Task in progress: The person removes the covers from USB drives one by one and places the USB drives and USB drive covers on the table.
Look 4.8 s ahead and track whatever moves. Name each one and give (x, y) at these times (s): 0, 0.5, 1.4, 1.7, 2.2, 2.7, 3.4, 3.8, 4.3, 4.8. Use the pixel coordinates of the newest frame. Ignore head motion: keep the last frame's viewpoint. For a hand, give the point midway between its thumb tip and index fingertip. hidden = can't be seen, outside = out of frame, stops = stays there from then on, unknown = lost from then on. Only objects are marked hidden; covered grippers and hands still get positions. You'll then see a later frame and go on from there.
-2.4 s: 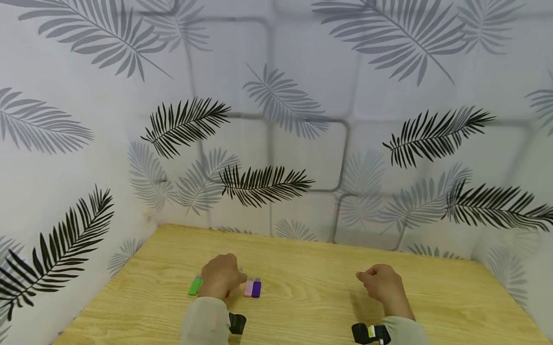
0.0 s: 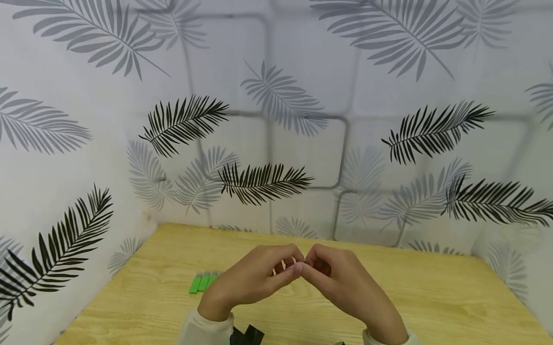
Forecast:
pink USB drive: (294, 266) (292, 260) (297, 251) stops
left hand: (304, 262) (304, 259) (306, 248) (306, 246) (304, 252) stops
right hand: (299, 263) (307, 259) (303, 241) (305, 242) (303, 246) (303, 247) (308, 249) (308, 248) (308, 247) (300, 243)

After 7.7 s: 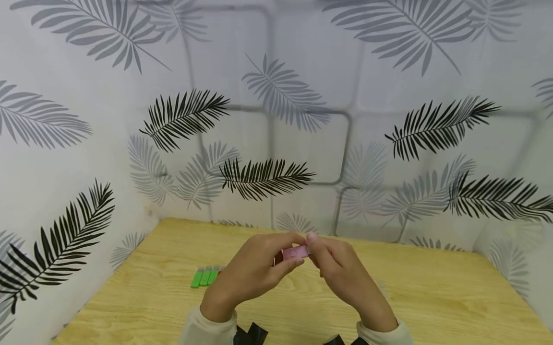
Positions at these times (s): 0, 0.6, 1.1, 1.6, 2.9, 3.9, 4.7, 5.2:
pink USB drive: (296, 252) (292, 246) (284, 242) (275, 238) (240, 265) (242, 282) stops
clear USB drive cover: hidden (307, 243) (309, 240) (332, 237) (384, 289) (386, 301) stops
left hand: (305, 249) (301, 245) (292, 240) (280, 236) (245, 258) (246, 268) stops
right hand: (307, 245) (308, 238) (309, 237) (328, 234) (383, 279) (387, 292) (384, 289) (384, 277)

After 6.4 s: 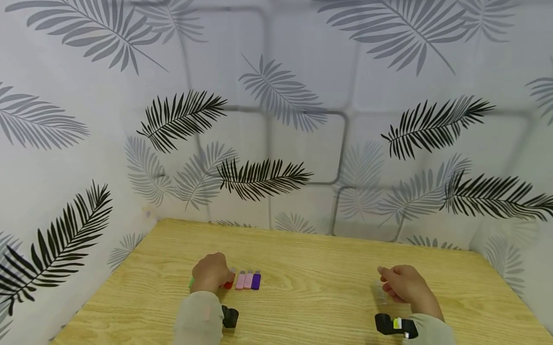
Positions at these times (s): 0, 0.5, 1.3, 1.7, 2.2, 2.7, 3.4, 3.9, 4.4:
red USB drive: (229, 283) (237, 272) (253, 252) (273, 258) (281, 264) (288, 268) (291, 263) stops
clear USB drive cover: (232, 270) (233, 266) (261, 248) (283, 256) (293, 264) hidden hidden hidden hidden
left hand: (233, 269) (235, 267) (255, 247) (274, 253) (283, 259) (290, 264) (302, 262) stops
right hand: (374, 268) (368, 264) (331, 251) (305, 261) (294, 264) (295, 267) (303, 259) stops

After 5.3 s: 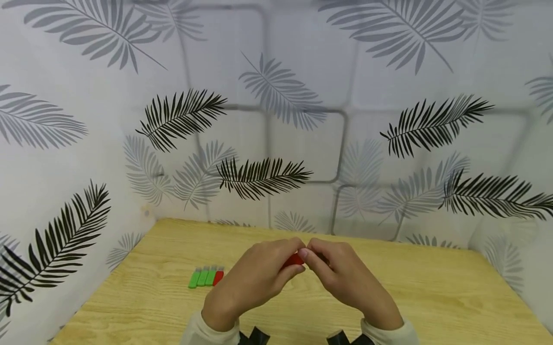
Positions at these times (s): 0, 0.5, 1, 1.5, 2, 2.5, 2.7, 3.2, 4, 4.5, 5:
right hand: (303, 253) (304, 254) (306, 252) (306, 252) (304, 256) (305, 252) (305, 252) (303, 250) (302, 248) (301, 244) (302, 242)

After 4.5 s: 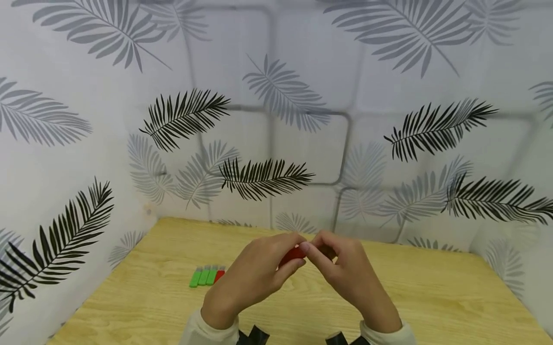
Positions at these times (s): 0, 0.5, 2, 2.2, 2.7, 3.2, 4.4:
red USB drive: (294, 254) (293, 253) (292, 254) (294, 253) (296, 254) (296, 254) (259, 247)
left hand: (306, 250) (305, 249) (302, 248) (303, 247) (304, 249) (305, 249) (266, 243)
right hand: (304, 245) (305, 243) (301, 242) (302, 240) (304, 241) (303, 241) (336, 240)

